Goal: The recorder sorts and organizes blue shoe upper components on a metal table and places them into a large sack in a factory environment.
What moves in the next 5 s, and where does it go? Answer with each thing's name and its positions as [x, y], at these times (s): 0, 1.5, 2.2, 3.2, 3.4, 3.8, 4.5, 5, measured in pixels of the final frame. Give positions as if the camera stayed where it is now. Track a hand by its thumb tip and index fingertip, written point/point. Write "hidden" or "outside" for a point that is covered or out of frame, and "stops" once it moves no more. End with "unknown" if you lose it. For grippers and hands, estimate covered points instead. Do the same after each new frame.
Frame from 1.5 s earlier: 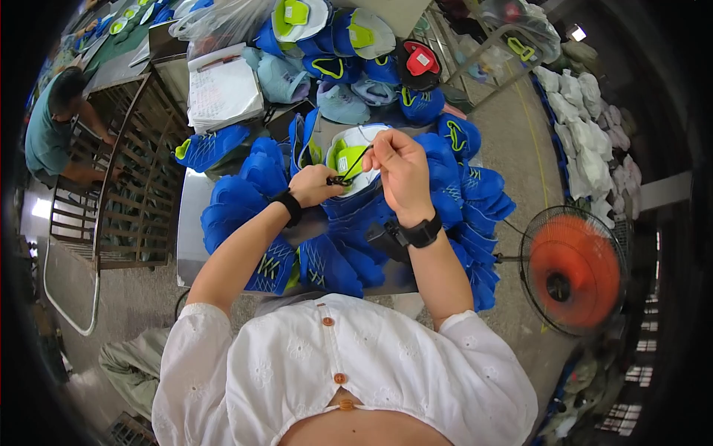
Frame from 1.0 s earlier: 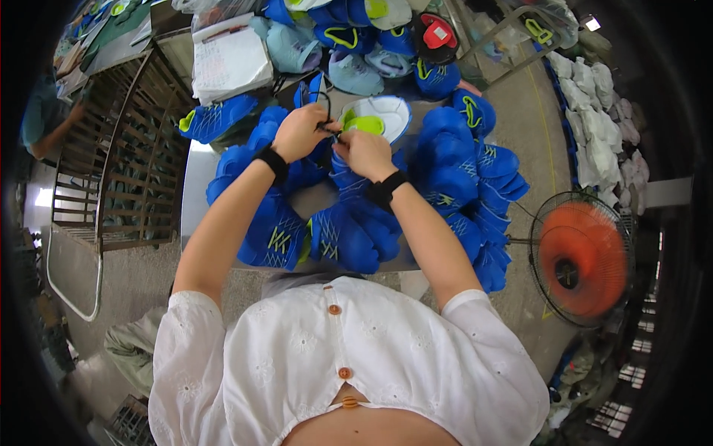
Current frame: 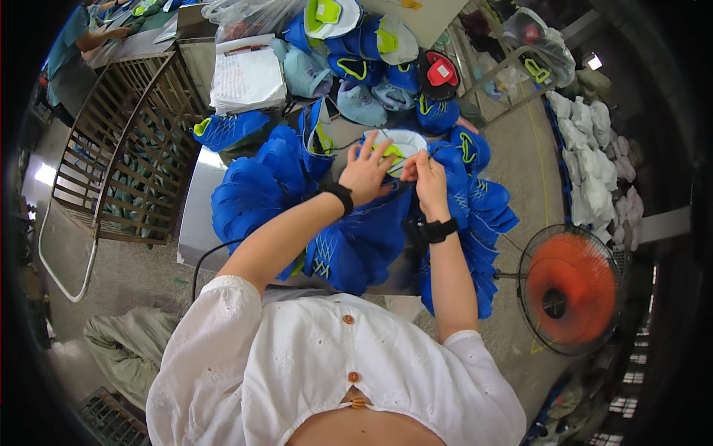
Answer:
stack of blue shoe uppers: [262, 187] [257, 196] [245, 189] [254, 209] [193, 174] [111, 141] outside outside
stack of blue shoe uppers: [370, 223] [386, 206] stops
left hand: [389, 184]/[395, 155] [294, 288]/[287, 248] [228, 252]/[223, 224] [210, 225]/[225, 194] [148, 205]/[175, 157] [83, 196]/[90, 152] [145, 45]/[126, 35] outside
right hand: [426, 149]/[409, 167] [328, 276]/[326, 243] [293, 276]/[286, 248] [287, 185]/[301, 181] [222, 152]/[242, 143] [107, 125]/[124, 106] outside outside

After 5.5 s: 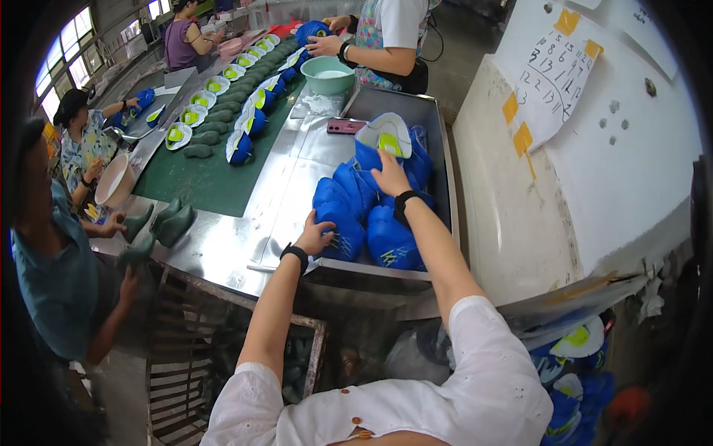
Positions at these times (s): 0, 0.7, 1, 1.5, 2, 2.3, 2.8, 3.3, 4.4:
stack of blue shoe uppers: [349, 195] [348, 170] stops
stack of blue shoe uppers: [557, 425] [557, 425] [557, 425] [557, 425] [549, 435] [542, 431] [537, 437] outside hidden
right hand: [374, 170]/[380, 150] outside outside outside outside outside outside outside unknown

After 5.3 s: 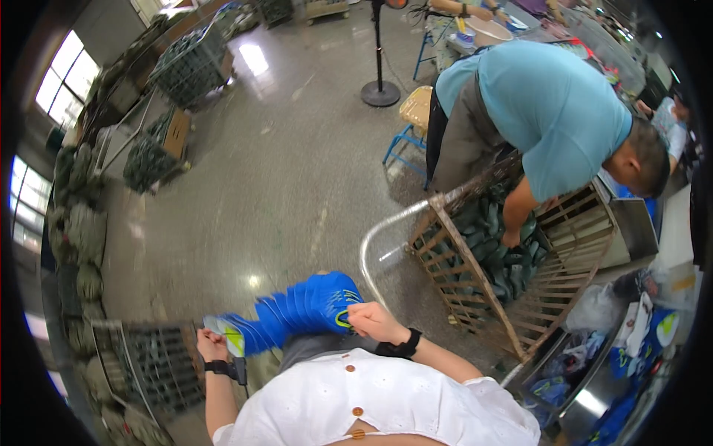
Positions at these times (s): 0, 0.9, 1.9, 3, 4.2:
stack of blue shoe uppers: [295, 312] [302, 146] [298, 48] outside outside
left hand: [200, 326]/[207, 329] [249, 165]/[247, 170] [279, 61]/[279, 64] outside outside
right hand: [349, 320]/[359, 332] [328, 143]/[331, 147] [307, 36]/[312, 42] outside/[389, 1] outside

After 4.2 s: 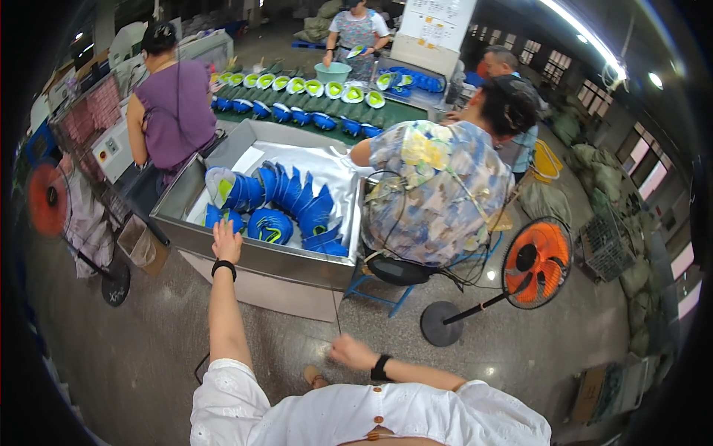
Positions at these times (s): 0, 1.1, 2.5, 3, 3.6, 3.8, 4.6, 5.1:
black cord: hidden [530, 382] [584, 245] [586, 217] [572, 185] [569, 181] [560, 160] [550, 149]
left hand: [237, 235]/[231, 222] [530, 392]/[529, 383] [585, 237]/[583, 237] [580, 213]/[579, 209] [568, 185]/[567, 188] [568, 174]/[568, 177] [560, 153]/[559, 154] [556, 150]/[550, 149]
right hand: [333, 353]/[338, 353] [532, 389]/[532, 388] [588, 258]/[585, 261] [587, 217]/[586, 217] [576, 185]/[575, 184] [571, 188]/[570, 188] [563, 167]/[561, 169] [551, 151]/[550, 151]

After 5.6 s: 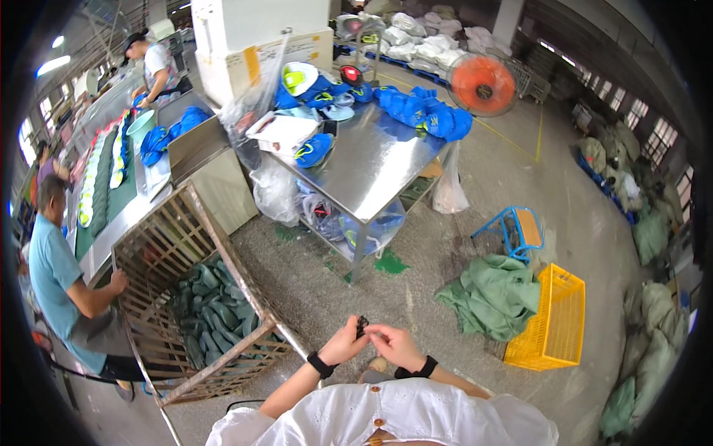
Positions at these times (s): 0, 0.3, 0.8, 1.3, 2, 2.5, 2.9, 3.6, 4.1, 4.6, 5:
black cord: [361, 327] [377, 289] [377, 192] hidden hidden hidden hidden hidden hidden hidden hidden
stack of blue shoe uppers: [404, 109] [404, 109] [404, 109] [404, 109] [402, 117] [365, 158] [369, 151] [360, 159] [379, 156] [364, 167] [365, 158]
stack of blue shoe uppers: [442, 117] [442, 117] [442, 117] [442, 117] [445, 122] [420, 139] [413, 129] [413, 129] [412, 136] [408, 138] [413, 115]
black cord: hidden hidden hidden hidden hidden hidden hidden hidden [383, 130] [378, 129] [383, 111]
left hand: [368, 337]/[361, 327] [382, 296]/[379, 292] [378, 194]/[376, 191] [368, 216]/[364, 215] [370, 221]/[365, 220] [385, 187]/[375, 182] [411, 169]/[409, 161] [375, 129]/[374, 123] [377, 135]/[375, 134] [367, 137]/[365, 139] [381, 134]/[374, 134]
right hand: [373, 339]/[367, 332] [409, 308]/[405, 305] [438, 226]/[433, 225] [431, 164]/[429, 143] [423, 136]/[422, 136] [418, 176]/[409, 171] [421, 151]/[411, 147] [393, 142]/[387, 145] [385, 131]/[383, 134] [381, 133]/[379, 133] [383, 103]/[385, 106]

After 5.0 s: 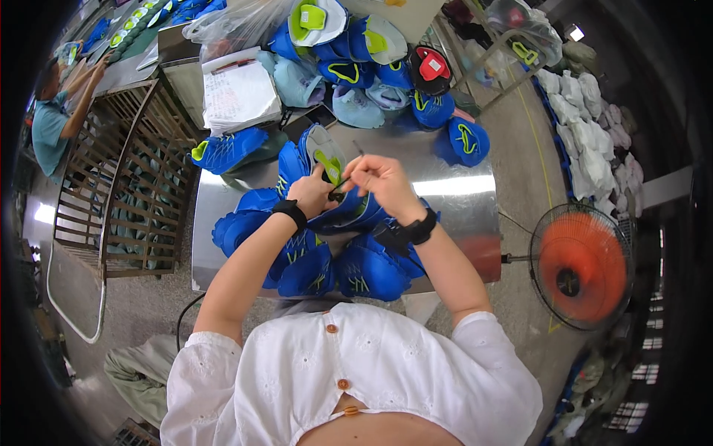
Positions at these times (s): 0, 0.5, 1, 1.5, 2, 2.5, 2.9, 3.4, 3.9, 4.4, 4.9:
stack of blue shoe uppers: [265, 221] [261, 229] [266, 220] [266, 220] [260, 224] [253, 222] [252, 203] [271, 222] [213, 196] [168, 109] [161, 11]
stack of blue shoe uppers: [381, 243] [376, 239] [385, 240] [399, 233] [407, 224] stops
black cord: [343, 184] [340, 173] [393, 167] [505, 202] [421, 191] [421, 191] [421, 191] hidden hidden hidden hidden
left hand: [336, 203]/[331, 193] [322, 177]/[317, 175] [351, 134]/[345, 124] [390, 207]/[391, 200] [341, 266]/[339, 232] [248, 277]/[248, 253] [239, 256]/[199, 231] [240, 266]/[223, 218] [178, 279]/[164, 210] [136, 132]/[139, 109] [129, 54]/[124, 36]
right hand: [357, 171]/[357, 178] [357, 177]/[362, 180] [391, 162]/[383, 179] [603, 234]/[585, 236] [390, 255]/[388, 231] [340, 295]/[342, 292] [309, 246]/[329, 185] [299, 203]/[304, 184] [237, 231]/[247, 208] [145, 99]/[142, 80] [142, 9]/outside

